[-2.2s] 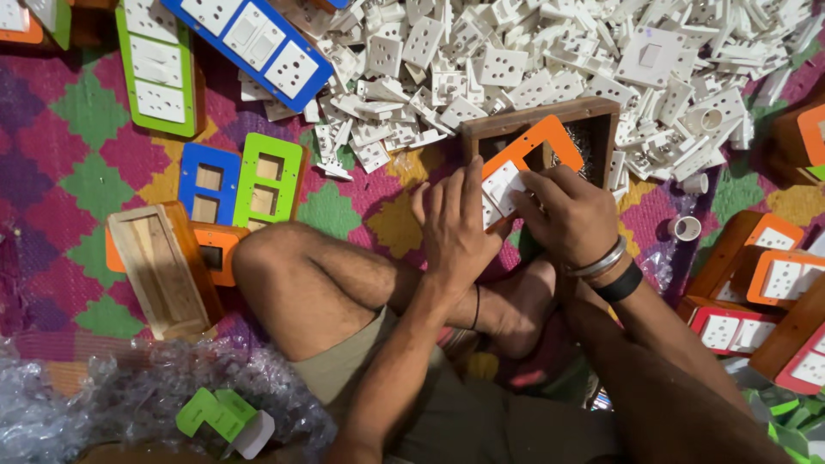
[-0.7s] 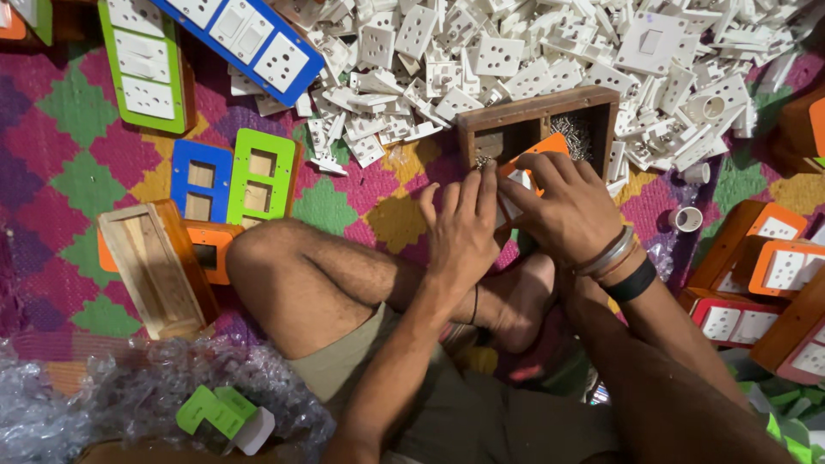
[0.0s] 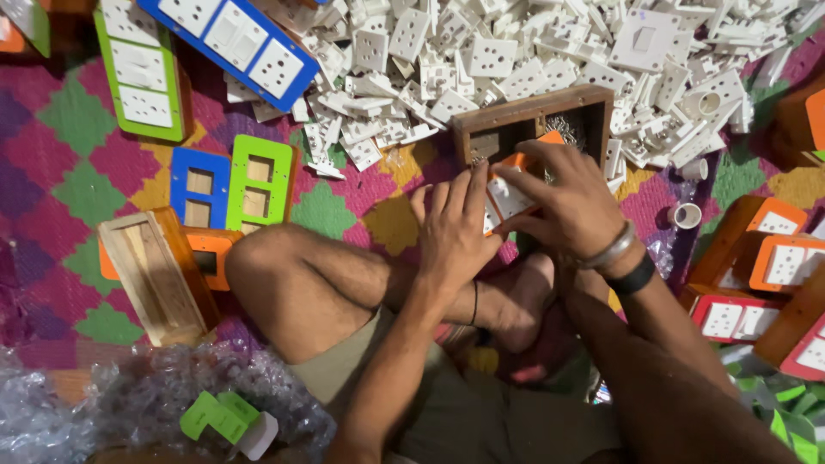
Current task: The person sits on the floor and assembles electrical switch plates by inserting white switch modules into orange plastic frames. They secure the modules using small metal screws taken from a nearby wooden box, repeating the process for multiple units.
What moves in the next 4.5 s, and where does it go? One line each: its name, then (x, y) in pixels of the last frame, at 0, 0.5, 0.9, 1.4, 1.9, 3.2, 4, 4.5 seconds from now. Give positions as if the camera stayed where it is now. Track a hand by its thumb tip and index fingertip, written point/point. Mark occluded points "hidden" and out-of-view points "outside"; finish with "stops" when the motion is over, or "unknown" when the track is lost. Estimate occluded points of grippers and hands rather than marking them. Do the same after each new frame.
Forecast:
orange switch plate frame: (518, 180) (464, 119) (472, 108) (472, 118) (474, 137) (444, 133) (496, 145) (497, 143)
white switch module: (513, 193) (454, 128) (463, 116) (464, 126) (466, 145) (440, 142) (491, 155) (492, 154)
small metal screw: hidden hidden hidden (487, 149) (479, 169) hidden hidden hidden
left hand: (502, 227)/(483, 163) (456, 159)/(417, 102) (463, 149)/(427, 89) (460, 159)/(426, 99) (463, 178)/(428, 122) (447, 179)/(411, 128) (482, 200)/(466, 142) (483, 194)/(464, 142)
right hand: (509, 226)/(504, 171) (537, 135)/(549, 125) (544, 104)/(546, 91) (497, 157)/(500, 153) (492, 168)/(503, 176) (522, 148)/(529, 134) (504, 186)/(496, 182) (499, 185)/(517, 189)

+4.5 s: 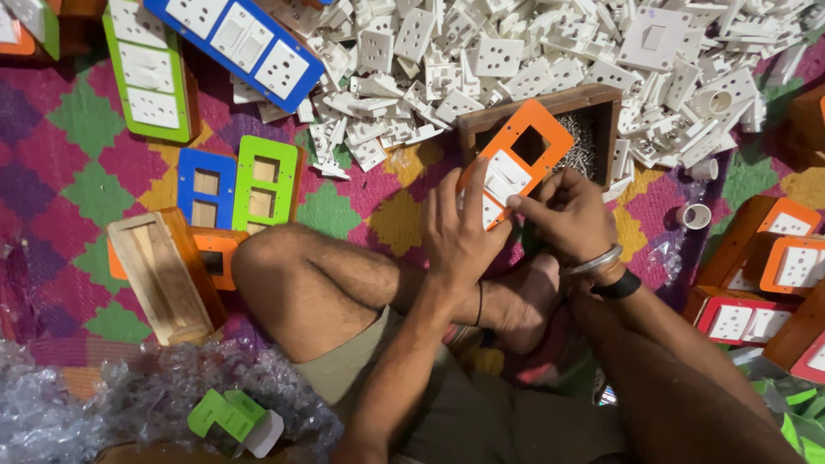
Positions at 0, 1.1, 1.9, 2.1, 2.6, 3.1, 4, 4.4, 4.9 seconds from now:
orange switch plate frame: (516, 161) (532, 177) (530, 186) (529, 189) (496, 220) (478, 220) (509, 175) (452, 137) (469, 143)
white switch module: (511, 171) (527, 184) (527, 194) (526, 195) (494, 224) (480, 223) (503, 183) (448, 147) (462, 152)
left hand: (501, 209)/(485, 161) (506, 221)/(497, 155) (507, 229)/(499, 166) (506, 229)/(494, 167) (483, 216)/(471, 187) (470, 208)/(467, 196) (499, 221)/(471, 158) (461, 189)/(407, 127) (470, 192)/(423, 133)
right hand: (515, 200)/(533, 203) (558, 182)/(555, 172) (539, 182)/(551, 171) (571, 163)/(590, 153) (534, 193)/(530, 178) (515, 189)/(513, 176) (549, 157)/(547, 143) (543, 149)/(548, 124) (558, 143)/(562, 137)

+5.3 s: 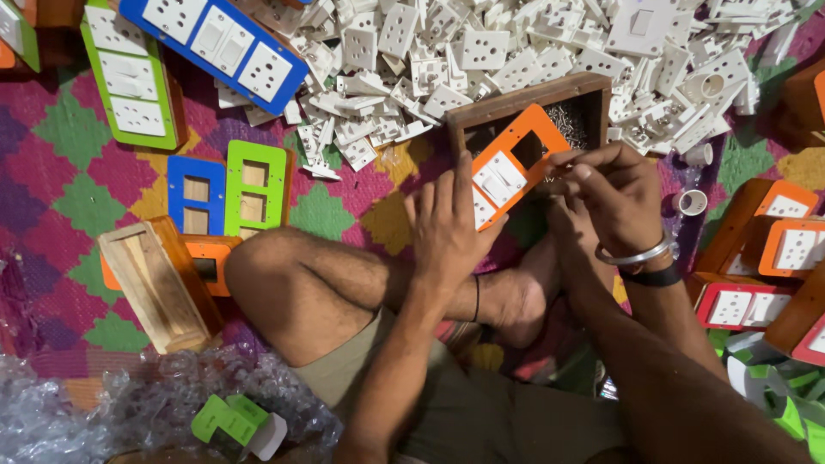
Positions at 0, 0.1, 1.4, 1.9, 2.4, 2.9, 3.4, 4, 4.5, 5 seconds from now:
orange switch plate frame: (509, 168) (516, 170) (533, 177) (509, 202) (503, 204) (502, 202) (495, 204) (508, 203) (513, 202) (515, 205)
white switch module: (504, 174) (511, 177) (527, 182) (507, 203) (502, 206) (501, 204) (494, 206) (507, 204) (510, 205) (514, 208)
left hand: (501, 214)/(461, 152) (504, 217)/(470, 154) (526, 225)/(488, 158) (484, 206)/(481, 196) (479, 213)/(475, 201) (477, 211)/(474, 199) (470, 208)/(471, 202) (485, 207)/(482, 200) stops
right hand: (583, 170)/(583, 165) (569, 179)/(568, 173) (583, 156)/(590, 142) (546, 173)/(544, 171) (540, 175)/(541, 171) (539, 173)/(539, 166) (533, 178)/(535, 171) (545, 173)/(548, 163) stops

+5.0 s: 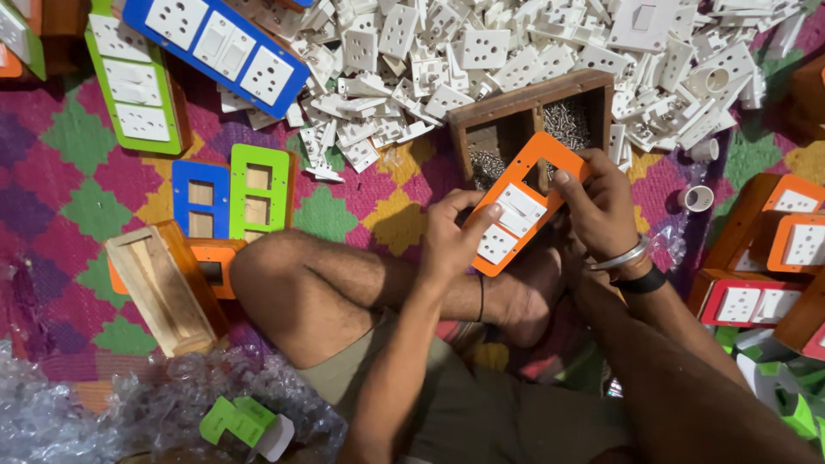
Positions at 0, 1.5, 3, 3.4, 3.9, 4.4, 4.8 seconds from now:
orange switch plate frame: (523, 204) (430, 158) (458, 153) (466, 156) (455, 145) stops
white switch module: (522, 206) (432, 158) (461, 151) (468, 152) (457, 138) (460, 138) (464, 138)
left hand: (498, 207)/(495, 202) (414, 221)/(420, 155) (417, 196)/(452, 175) (419, 193)/(458, 174) (405, 178)/(441, 153) (412, 183)/(447, 164) (418, 183)/(452, 164)
right hand: (559, 174)/(559, 162) (510, 172)/(510, 156) (483, 157)/(483, 155) (491, 147)/(499, 162) (496, 188)/(483, 151) (485, 188)/(499, 181) (492, 177)/(498, 171)

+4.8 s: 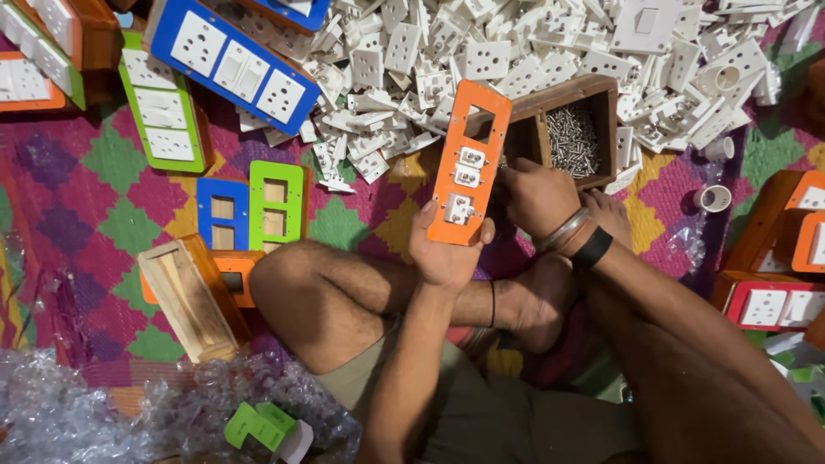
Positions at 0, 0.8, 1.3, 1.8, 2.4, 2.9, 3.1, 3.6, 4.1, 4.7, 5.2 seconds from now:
orange switch plate frame: (468, 164) (483, 167) (473, 166) (472, 162) (482, 162) (459, 162) (469, 165) (533, 179) (545, 186) stops
white switch module: (470, 157) (487, 163) (475, 159) (473, 153) (483, 156) (461, 154) (471, 157) (537, 176) (550, 187) (547, 191) hidden
left hand: (426, 202)/(459, 183) (446, 211)/(481, 191) (429, 199)/(468, 176) (427, 196)/(457, 168) (439, 200)/(471, 171) (419, 202)/(447, 175) (430, 203)/(459, 181) (498, 216)/(529, 193) (514, 227)/(532, 171) stops
right hand: (501, 192)/(508, 186) (507, 188)/(504, 189) (496, 202)/(501, 205) (520, 214)/(498, 189) (531, 215)/(510, 185) (510, 197)/(509, 189) (513, 200)/(510, 191) (563, 181)/(560, 168) (564, 180)/(556, 175) (560, 183)/(554, 176) (549, 186)/(561, 182)

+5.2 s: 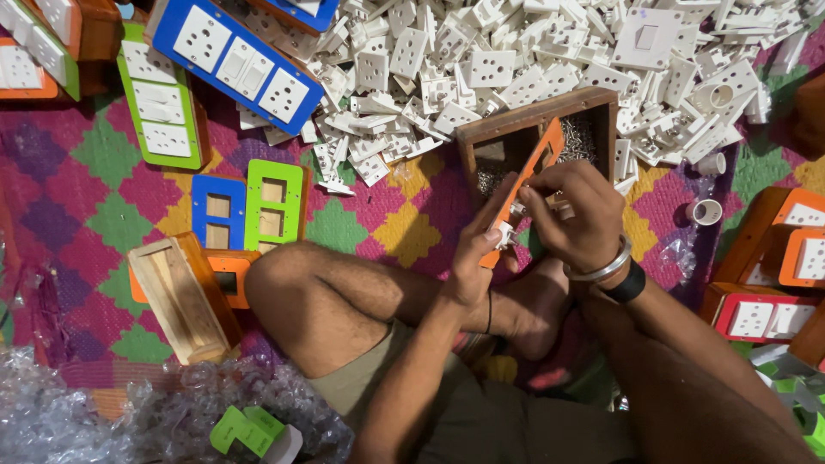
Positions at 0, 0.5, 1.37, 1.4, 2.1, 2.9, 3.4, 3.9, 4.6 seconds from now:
orange switch plate frame: (521, 188) (523, 196) (421, 161) (416, 162) (496, 173) (517, 179) (515, 177) (518, 175) (520, 182)
white switch module: hidden hidden (421, 158) (416, 157) (500, 172) hidden hidden hidden hidden
left hand: (492, 232)/(510, 177) (498, 235)/(515, 184) (377, 210)/(410, 185) (370, 210)/(401, 185) (457, 213)/(485, 180) (484, 220)/(502, 175) (485, 216)/(502, 173) (488, 218)/(506, 172) (490, 220)/(507, 177)
right hand: (527, 189)/(538, 185) (538, 182)/(553, 175) (503, 194)/(513, 183) (496, 201)/(507, 187) (533, 189)/(533, 178) (527, 199)/(519, 188) (515, 199)/(521, 190) (513, 199)/(527, 188) (519, 191)/(538, 179)

